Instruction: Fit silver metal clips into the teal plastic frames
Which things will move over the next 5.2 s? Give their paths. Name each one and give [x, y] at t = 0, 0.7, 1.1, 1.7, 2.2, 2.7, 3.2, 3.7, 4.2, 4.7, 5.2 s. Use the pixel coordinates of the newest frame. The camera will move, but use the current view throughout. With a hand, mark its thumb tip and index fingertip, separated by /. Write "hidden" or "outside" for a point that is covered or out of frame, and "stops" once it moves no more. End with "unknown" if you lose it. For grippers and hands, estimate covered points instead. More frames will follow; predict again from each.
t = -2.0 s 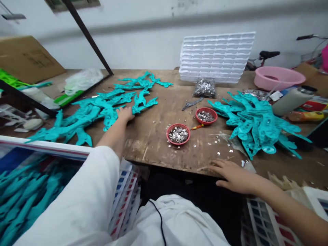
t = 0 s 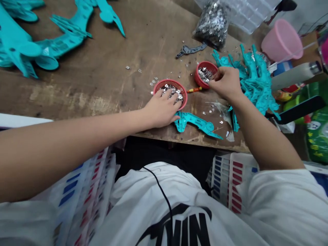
teal plastic frame: [180, 120] [180, 120] [180, 120] [180, 120] [180, 120] [180, 120] [185, 123] [169, 115] stops
silver metal clip: hidden hidden hidden hidden [193, 121] [198, 117] [197, 125] [189, 131] stops
left hand: [177, 116]/[179, 104] [177, 110]/[175, 104] [176, 102]/[173, 103] [178, 103]/[174, 100] [200, 127]/[191, 114] [189, 112]/[184, 108] [179, 139]/[182, 136] [173, 137]/[186, 137] [173, 139]/[187, 138] [176, 144]/[187, 140] [173, 137]/[185, 138]
right hand: [205, 80]/[207, 81] [201, 121]/[198, 121] [199, 122]/[197, 123] unknown

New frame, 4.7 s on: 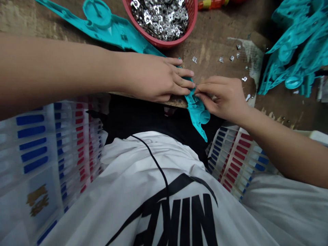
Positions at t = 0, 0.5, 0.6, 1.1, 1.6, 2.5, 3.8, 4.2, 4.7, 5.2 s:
teal plastic frame: [161, 57] [161, 57] [161, 56] [159, 59] [179, 81] [186, 85] [185, 83] [182, 81] [185, 82] [164, 71]
red and yellow screwdriver: [212, 4] [212, 4] [212, 4] [212, 4] [227, 17] [203, 87] [217, 74] [232, 61] [239, 71] [239, 71]
silver metal clip: [195, 92] [192, 93] [192, 94] [189, 96] [185, 82] hidden hidden hidden hidden hidden
left hand: [172, 109]/[188, 105] [169, 98]/[186, 102] [168, 98]/[186, 101] [171, 96]/[185, 96] [174, 86]/[175, 89] [180, 84]/[182, 88] [179, 82]/[184, 80] [179, 81]/[179, 81] [178, 82]/[179, 82] [192, 132]/[184, 134]
right hand: [196, 93]/[188, 98] [195, 93]/[189, 96] [196, 94]/[190, 97] [211, 45]/[202, 43] [202, 29]/[210, 32] [203, 92]/[196, 91] [206, 65]/[203, 57] [217, 65]/[214, 53] [198, 92]/[187, 87] [200, 90]/[194, 71]

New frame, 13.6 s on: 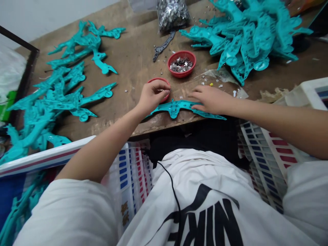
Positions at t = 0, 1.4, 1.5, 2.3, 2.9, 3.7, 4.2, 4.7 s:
teal plastic frame: [174, 108] [176, 107] [175, 107] [177, 109] [180, 110] [183, 109] [185, 109] [119, 97]
red and yellow screwdriver: [209, 85] [209, 85] [209, 85] [209, 85] [198, 102] [201, 95] [200, 90] [200, 90]
left hand: [170, 93]/[169, 91] [187, 132]/[190, 115] [187, 131]/[190, 115] [186, 132]/[190, 115] [179, 110]/[181, 105] [180, 111]/[184, 107] [182, 110]/[185, 108] [215, 160]/[211, 157]
right hand: [189, 107]/[184, 99] [195, 107]/[193, 112] [194, 107]/[194, 112] [196, 101]/[190, 102] [196, 105]/[194, 104] [199, 96]/[200, 96] [192, 110]/[191, 110] [178, 102]/[176, 98]

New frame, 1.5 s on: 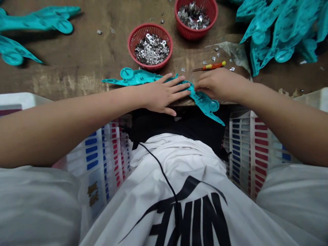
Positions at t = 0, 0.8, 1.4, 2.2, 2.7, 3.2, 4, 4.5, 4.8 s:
teal plastic frame: [172, 82] [173, 85] [178, 87] [180, 87] [183, 88] [84, 34] hidden hidden hidden
teal plastic frame: hidden hidden hidden hidden hidden hidden outside [128, 8] [188, 93]
red and yellow screwdriver: [213, 66] [213, 66] [202, 82] [210, 74] [215, 64] stops
left hand: [180, 115]/[187, 97] [179, 116]/[188, 97] [177, 87]/[180, 82] [178, 89]/[182, 85] [180, 89]/[183, 87] [213, 157]/[206, 151] [110, 20]/[104, 10] [133, 74]/[150, 93] [135, 100]/[154, 118]
right hand: [196, 89]/[192, 94] [201, 80]/[191, 80] [199, 86]/[196, 85] [205, 76]/[205, 76] [191, 92]/[189, 91] [181, 75]/[178, 68] [257, 24]/[255, 1] [220, 62]/outside [202, 96]/[194, 90]

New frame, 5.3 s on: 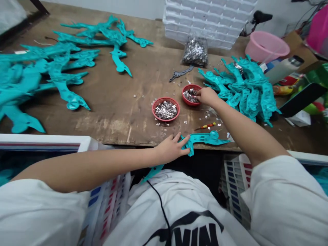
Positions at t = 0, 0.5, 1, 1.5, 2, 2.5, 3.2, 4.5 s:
teal plastic frame: [189, 142] [180, 128] stops
silver metal clip: hidden hidden [202, 93] [199, 124] [196, 126] [198, 124] [190, 129] [197, 124]
left hand: [177, 154]/[187, 151] [175, 125]/[180, 126] [162, 113]/[166, 115] [167, 111]/[167, 114] [178, 125]/[175, 128] [168, 109]/[168, 106] [186, 132]/[184, 136] [168, 113]/[170, 111]
right hand: [198, 97]/[196, 96] [196, 99]/[195, 98] [202, 94]/[200, 95] [200, 128]/[200, 128] [198, 130]/[192, 128] [199, 125]/[195, 123] [192, 131]/[184, 129] [196, 130]/[198, 127]

